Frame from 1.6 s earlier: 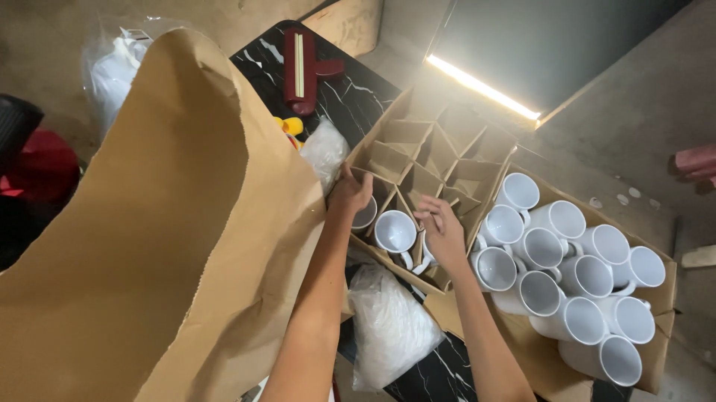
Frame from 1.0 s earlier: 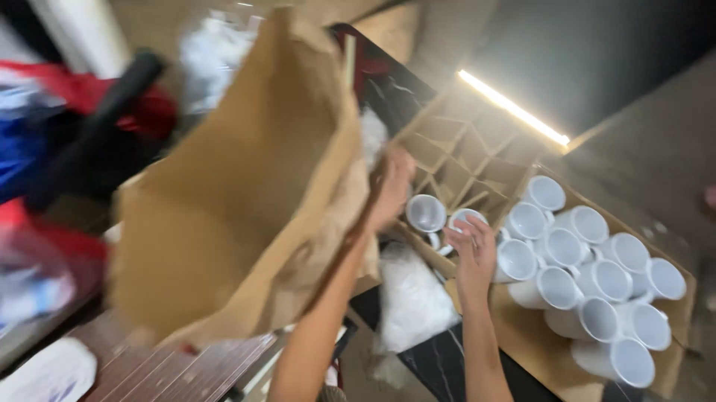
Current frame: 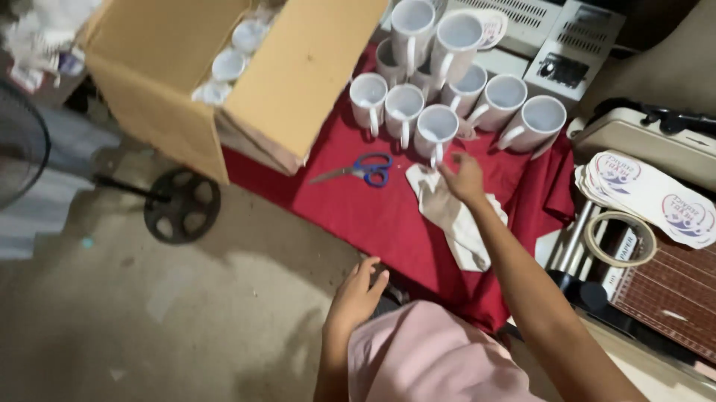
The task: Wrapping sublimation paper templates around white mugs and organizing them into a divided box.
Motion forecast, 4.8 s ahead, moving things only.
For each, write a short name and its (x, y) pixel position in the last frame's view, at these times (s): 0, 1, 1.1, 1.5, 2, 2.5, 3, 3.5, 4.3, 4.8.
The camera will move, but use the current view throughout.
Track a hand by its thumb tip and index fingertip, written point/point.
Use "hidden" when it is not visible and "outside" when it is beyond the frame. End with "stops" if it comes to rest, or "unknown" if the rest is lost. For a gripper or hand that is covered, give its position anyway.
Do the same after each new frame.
white mug with taped paper template: (435, 131) (488, 175) (487, 182) (479, 201) (467, 213) (465, 239) (455, 241) (438, 252) (424, 247) (462, 250)
left hand: (389, 272)/(381, 257) (455, 204)/(452, 131) (449, 209)/(448, 132) (430, 209)/(433, 151) (415, 216)/(419, 157) (445, 268)/(441, 176) (442, 273)/(440, 182) (405, 280)/(449, 208) (403, 245)/(449, 210) (410, 237)/(454, 208)
right hand: (443, 161)/(455, 155) (551, 210)/(537, 218) (553, 222)/(540, 231) (547, 251)/(531, 256) (532, 263)/(515, 269) (527, 282)/(510, 289) (512, 282)/(500, 294) (494, 311)/(487, 317) (384, 329)/(469, 237) (414, 307)/(528, 270)

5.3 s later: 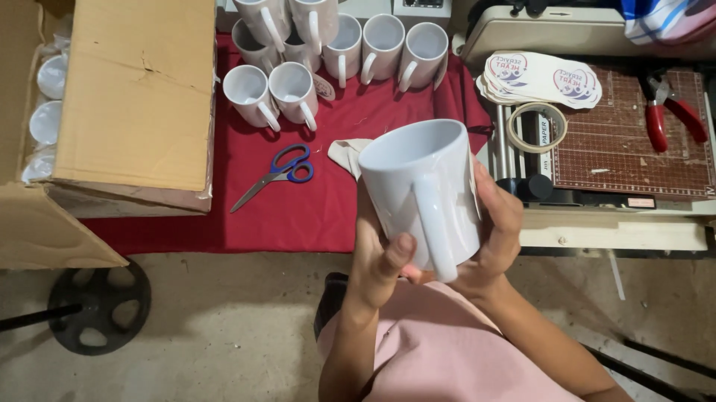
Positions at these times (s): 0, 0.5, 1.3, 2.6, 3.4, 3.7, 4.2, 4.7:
white mug with taped paper template: (423, 195) (421, 198) (404, 195) outside outside outside outside outside
left hand: (406, 242)/(391, 159) (430, 244)/(408, 161) (439, 238)/(368, 163) outside/(659, 137) outside outside outside outside
right hand: (397, 267)/(487, 185) (400, 267)/(478, 202) (402, 268)/(455, 198) (715, 248)/outside outside outside outside outside

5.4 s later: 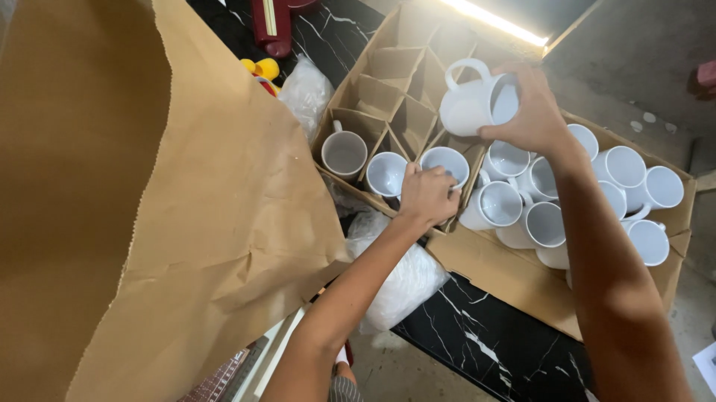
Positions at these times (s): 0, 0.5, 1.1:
white ceramic mug: (444, 170) (441, 181) (448, 184)
left hand: (457, 191)/(454, 188) (452, 215)/(446, 203) (434, 219)/(449, 207)

